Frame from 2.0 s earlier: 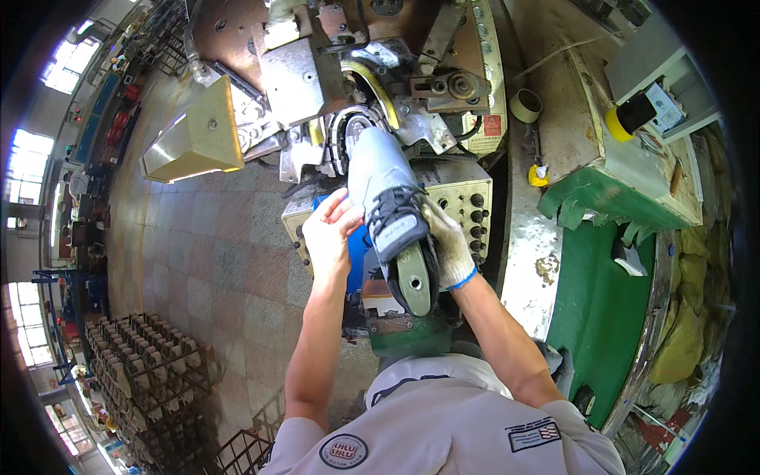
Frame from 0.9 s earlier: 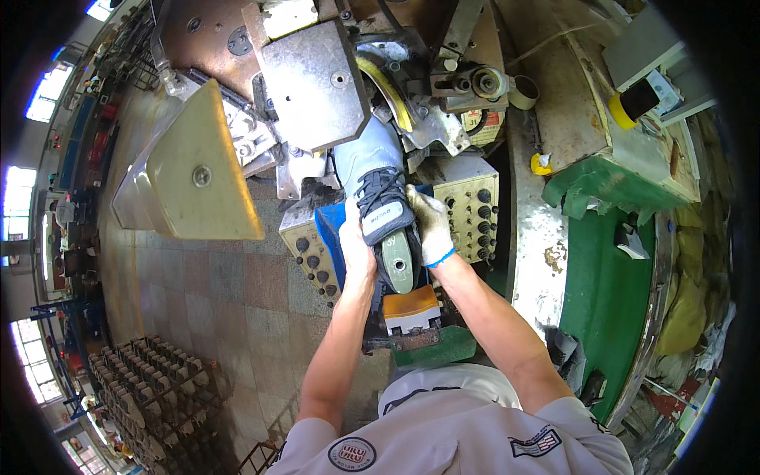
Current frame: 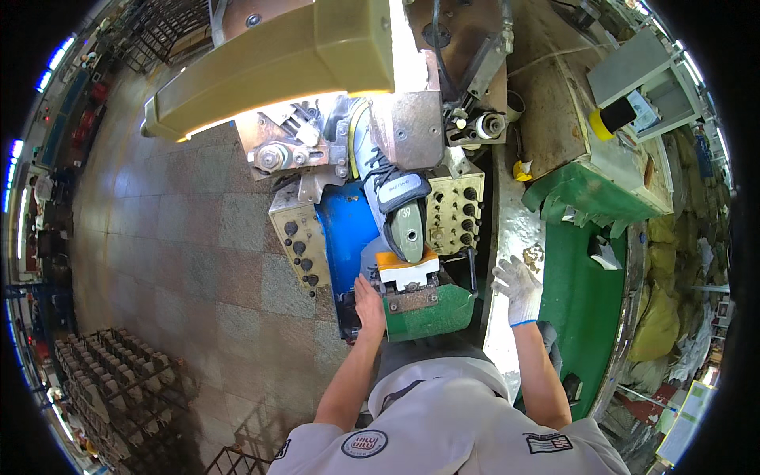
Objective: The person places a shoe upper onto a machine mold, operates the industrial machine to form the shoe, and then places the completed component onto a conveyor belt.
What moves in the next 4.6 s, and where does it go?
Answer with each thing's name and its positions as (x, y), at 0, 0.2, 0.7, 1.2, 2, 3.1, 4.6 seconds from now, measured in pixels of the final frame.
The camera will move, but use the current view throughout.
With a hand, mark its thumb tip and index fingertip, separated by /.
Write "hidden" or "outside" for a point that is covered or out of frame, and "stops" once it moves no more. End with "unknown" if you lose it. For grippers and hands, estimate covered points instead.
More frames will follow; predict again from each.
gray sneaker on a last: (389, 184) (389, 184) (389, 184) (414, 198) hidden (569, 350) (569, 350)
gray sneaker on a last: (372, 264) (371, 268) (408, 316) (555, 337) (546, 343) stops
gray sneaker on a last: (603, 253) (603, 253) (603, 253) (603, 253) (595, 268) (406, 195) (382, 183)
left hand: (376, 292)/(361, 277) (377, 299)/(361, 283) (364, 335)/(381, 313) (376, 200)/(345, 180) (330, 278)/(316, 270) (363, 180)/(354, 165) (346, 226)/(348, 228)
right hand: (523, 265)/(513, 257) (525, 259)/(511, 249) (514, 264)/(456, 245) (572, 299)/(562, 310) (598, 267)/(596, 267) (444, 181)/(431, 170) (461, 190)/(445, 181)

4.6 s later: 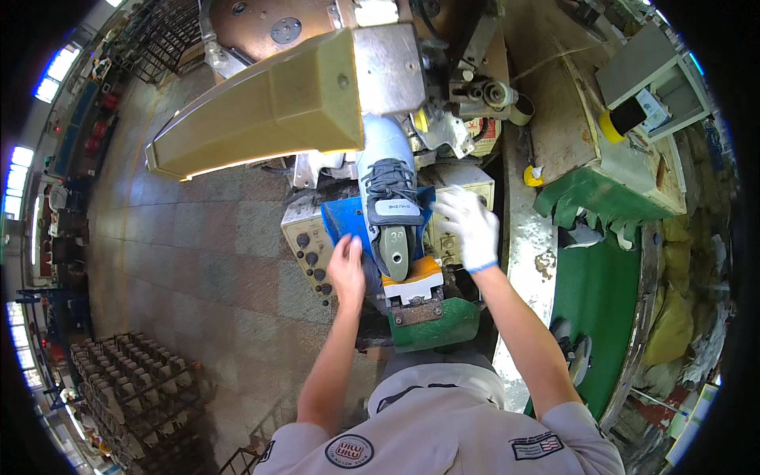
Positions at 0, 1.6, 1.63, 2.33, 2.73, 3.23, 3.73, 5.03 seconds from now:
gray sneaker on a last: (389, 196) (334, 215) (329, 214) hidden hidden (372, 276) hidden (373, 291)
gray sneaker on a last: (582, 236) (582, 236) (582, 236) (557, 266) (457, 249) (396, 194) (393, 195) (395, 201)
left hand: (355, 240)/(358, 242) (341, 211)/(315, 217) (336, 213)/(309, 226) (457, 237)/(445, 224) (410, 223)/(410, 220) (352, 188)/(344, 171) (356, 191)/(387, 195) (384, 312)/(366, 305)
right hand: (468, 202)/(452, 193) (587, 311)/(594, 315) (585, 302)/(593, 307) (563, 270)/(551, 260) (485, 241)/(474, 227) (426, 184)/(418, 173) (420, 186)/(408, 182) (523, 266)/(515, 253)

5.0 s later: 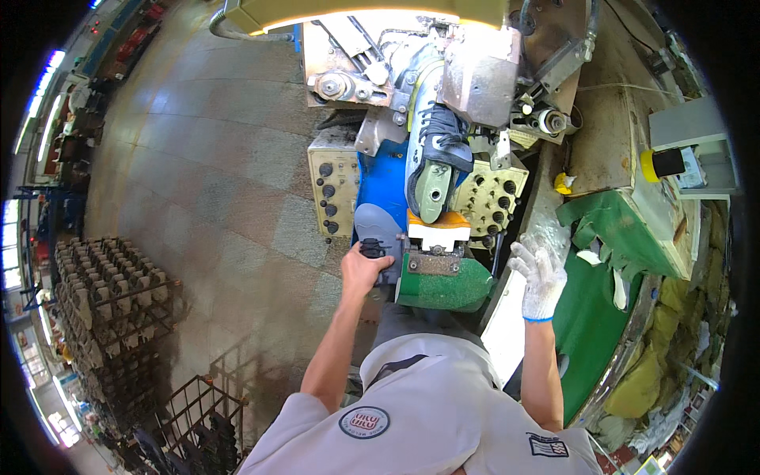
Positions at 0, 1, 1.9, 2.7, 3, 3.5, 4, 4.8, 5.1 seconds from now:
gray sneaker on a last: (378, 241) (536, 375) hidden hidden hidden hidden hidden hidden hidden
gray sneaker on a last: (433, 148) (386, 142) hidden hidden hidden hidden (395, 223) (538, 299) (556, 337)
gray sneaker on a last: (588, 255) (588, 255) (478, 234) (433, 138) (434, 137) (438, 137) (445, 148) (445, 148) (401, 142)
left hand: (388, 259)/(371, 248) (389, 159)/(366, 137) (479, 196)/(475, 196) (404, 125)/(422, 131) (401, 129)/(420, 138) (404, 138)/(421, 141) (397, 248)/(381, 232) (396, 188)/(386, 180) (397, 147)/(369, 134)
right hand: (542, 250)/(535, 236) (580, 266)/(581, 279) (520, 229)/(500, 220) (463, 132)/(451, 124) (463, 134)/(449, 132) (477, 138)/(461, 138) (546, 248)/(535, 232) (580, 276)/(568, 269) (585, 306)/(576, 319)

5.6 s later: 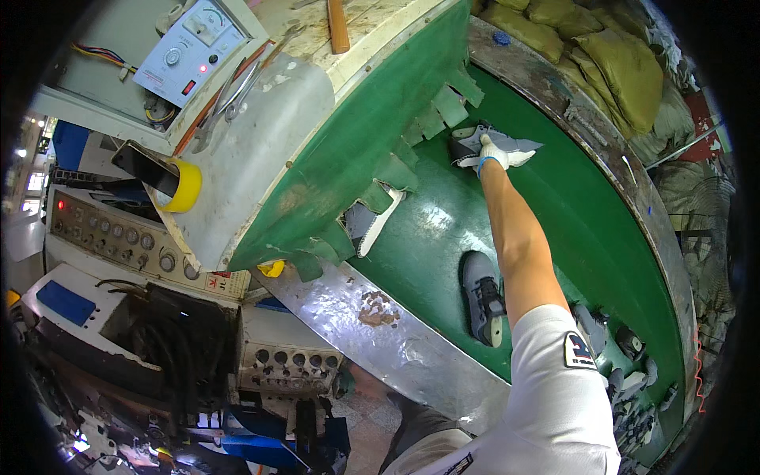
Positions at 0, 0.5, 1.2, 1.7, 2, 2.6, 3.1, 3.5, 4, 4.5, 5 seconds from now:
gray sneaker on a last: hidden hidden (248, 474) (275, 450) (288, 436) (310, 413) (309, 443) (302, 450) (499, 304) (499, 304) hidden
gray sneaker on a last: (489, 147) (351, 371) outside (197, 471) (202, 468) outside outside outside (211, 457) (210, 469) (230, 474)
gray sneaker on a last: (372, 218) (372, 218) (372, 218) (372, 218) (372, 218) (372, 218) (372, 218) (372, 218) (372, 218) (385, 262) (244, 472)
left hand: outside (241, 439)/(238, 426) (209, 459)/(205, 451) (208, 454)/(214, 443) (210, 449)/(217, 437) (299, 442)/(289, 440) outside outside (216, 461)/(216, 465) (230, 474)/(222, 473) (221, 460)/(223, 448)
right hand: (479, 132)/(482, 143) (394, 338)/(367, 340) (211, 450)/(211, 432) (203, 442)/(203, 432) (210, 434)/(211, 429) (256, 432)/(246, 417) (258, 464)/(257, 441) (242, 474)/(244, 460) (513, 269)/(535, 257) (390, 265)/(390, 251) (249, 456)/(246, 442)

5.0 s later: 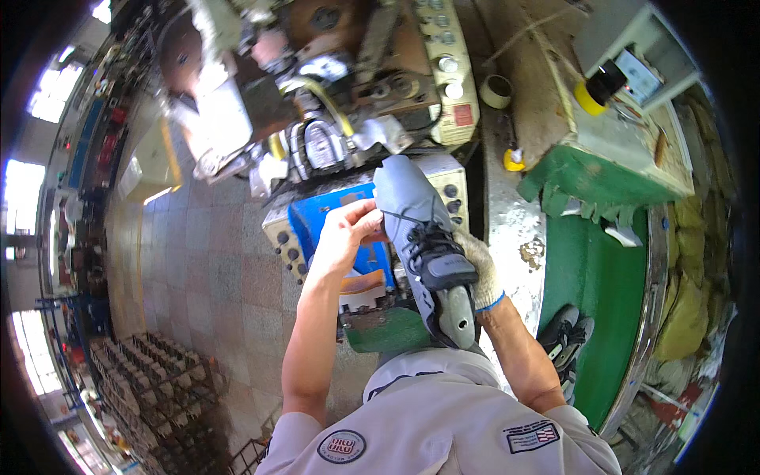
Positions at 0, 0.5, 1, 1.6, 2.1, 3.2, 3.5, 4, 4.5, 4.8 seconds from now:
gray sneaker on a last: (302, 237) (319, 265) hidden hidden (344, 267) (468, 306) (574, 346) (570, 317) stops
gray sneaker on a last: (425, 247) (328, 203) (325, 190) (329, 191) (327, 205) (327, 205) (314, 201) hidden hidden hidden
gray sneaker on a last: (620, 233) (620, 233) (620, 233) (620, 233) (620, 233) (620, 233) (620, 233) (620, 249) (597, 259) (481, 256)
left hand: (376, 211)/(382, 205) (297, 189)/(293, 178) (303, 197)/(332, 194) (309, 198)/(338, 200) (363, 279)/(332, 276) (335, 274)/(326, 256) (315, 210)/(284, 209) (278, 299)/(261, 291) (369, 239)/(362, 230) (439, 215)/(445, 215)
right hand: (458, 238)/(439, 226) (359, 182)/(360, 167) (354, 178)/(350, 175) (363, 175)/(352, 180) (487, 252)/(479, 239) (496, 264)/(475, 263) (592, 305)/(588, 314) (615, 245)/(611, 260) (598, 273)/(587, 258) (505, 251)/(485, 237)

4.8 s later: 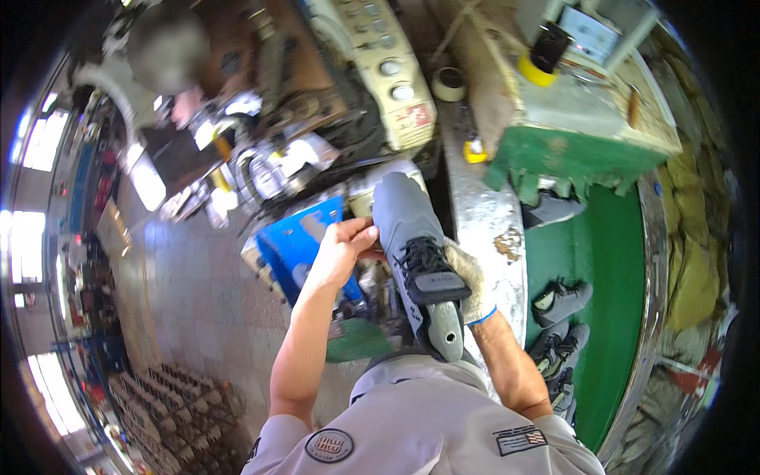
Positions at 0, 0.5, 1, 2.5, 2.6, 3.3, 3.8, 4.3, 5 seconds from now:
gray sneaker on a last: hidden (286, 284) hidden (272, 334) (312, 319) (555, 314) hidden hidden hidden
gray sneaker on a last: (418, 261) (287, 227) (280, 218) (240, 242) (240, 242) (245, 242) (270, 255) (310, 281) hidden
gray sneaker on a last: (552, 210) (552, 210) (552, 210) (552, 210) (552, 210) (552, 210) (542, 246) (330, 260) (279, 219)
left hand: (373, 227)/(383, 225) (260, 225)/(257, 216) (258, 225)/(283, 221) (233, 334)/(239, 326) (251, 314)/(261, 309) (252, 242)/(235, 249) (257, 300)/(253, 293) (301, 236)/(303, 239) (258, 223)/(274, 216)
right hand: (449, 252)/(431, 240) (306, 209)/(309, 195) (296, 202)/(296, 199) (307, 309)/(304, 272) (292, 314)/(284, 274) (564, 265)/(572, 275) (544, 262)/(536, 249) (360, 246)/(348, 229) (302, 209)/(301, 194)

